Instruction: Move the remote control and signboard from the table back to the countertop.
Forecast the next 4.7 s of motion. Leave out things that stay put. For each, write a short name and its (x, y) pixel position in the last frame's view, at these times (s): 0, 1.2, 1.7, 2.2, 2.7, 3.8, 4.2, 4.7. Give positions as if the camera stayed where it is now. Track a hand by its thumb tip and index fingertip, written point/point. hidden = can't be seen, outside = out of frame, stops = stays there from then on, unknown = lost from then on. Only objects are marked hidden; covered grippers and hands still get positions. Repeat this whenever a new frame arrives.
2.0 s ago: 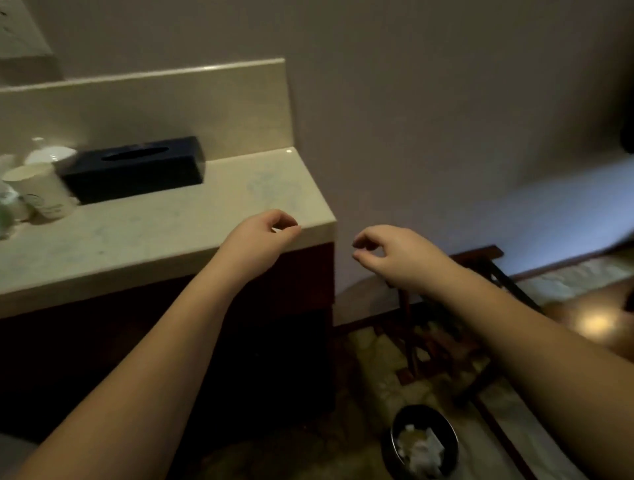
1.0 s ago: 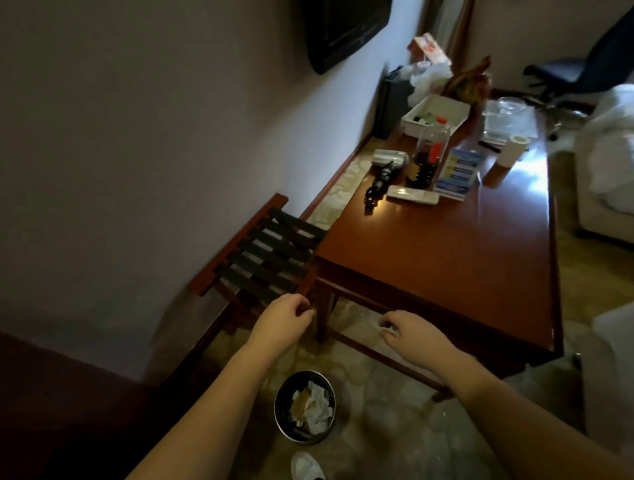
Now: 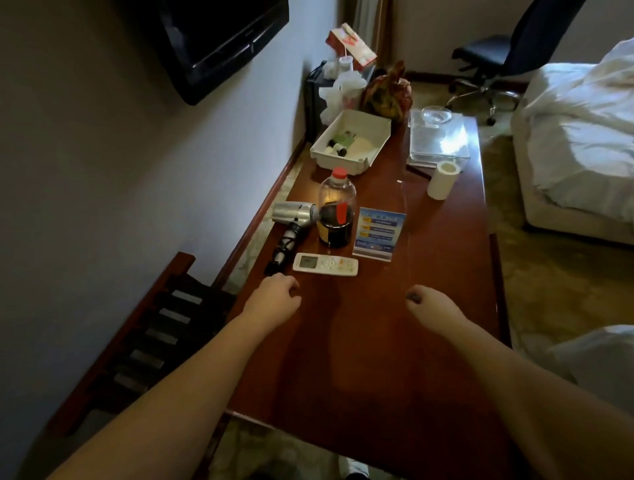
white remote control: (326, 264) (332, 285) (236, 377) outside hidden hidden hidden hidden
blue acrylic signboard: (378, 234) (383, 257) (337, 298) outside hidden hidden hidden hidden
left hand: (300, 293)/(300, 281) (332, 297)/(321, 282) (252, 383)/(219, 368) outside unknown
right hand: (407, 298)/(405, 290) (390, 273)/(389, 267) (343, 324)/(341, 318) outside unknown

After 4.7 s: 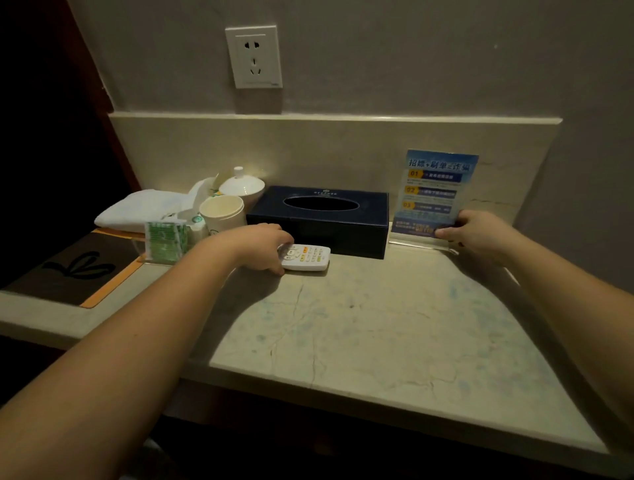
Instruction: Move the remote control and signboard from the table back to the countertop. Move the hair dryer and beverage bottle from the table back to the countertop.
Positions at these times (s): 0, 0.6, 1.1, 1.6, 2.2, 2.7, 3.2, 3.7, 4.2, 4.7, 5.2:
blue acrylic signboard: (433, 199) (423, 193) (420, 190) (414, 191) stops
left hand: (286, 269)/(294, 240) (302, 260)/(309, 240) (296, 256)/(308, 237) (337, 265)/(329, 238) (489, 370)/(469, 334) outside outside unknown
right hand: (438, 230)/(435, 224) (427, 221)/(428, 217) (427, 219)/(429, 214) (452, 218)/(455, 214) (586, 389)/(557, 354) outside outside unknown

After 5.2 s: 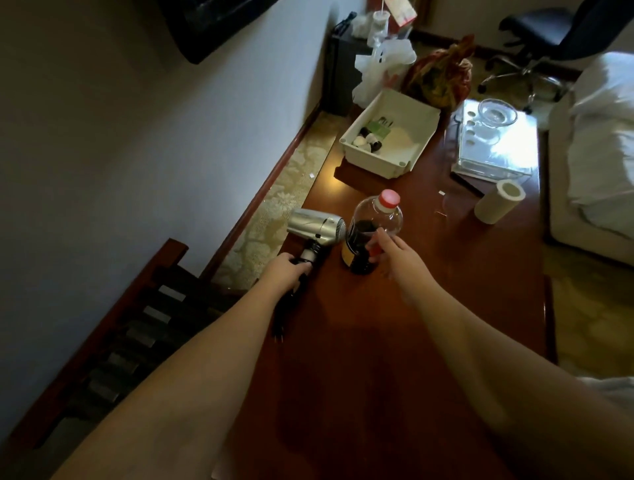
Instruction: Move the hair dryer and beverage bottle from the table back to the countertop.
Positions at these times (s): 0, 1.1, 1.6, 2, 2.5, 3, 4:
silver hair dryer with black cord: (313, 242) (312, 377) outside outside hidden hidden hidden
red-capped bottle of dark beverage: (371, 233) (406, 391) outside outside hidden hidden hidden
left hand: (311, 262)/(291, 255) (352, 464)/(329, 451) outside outside unknown
right hand: (378, 230)/(367, 243) (437, 412)/(428, 439) outside outside unknown

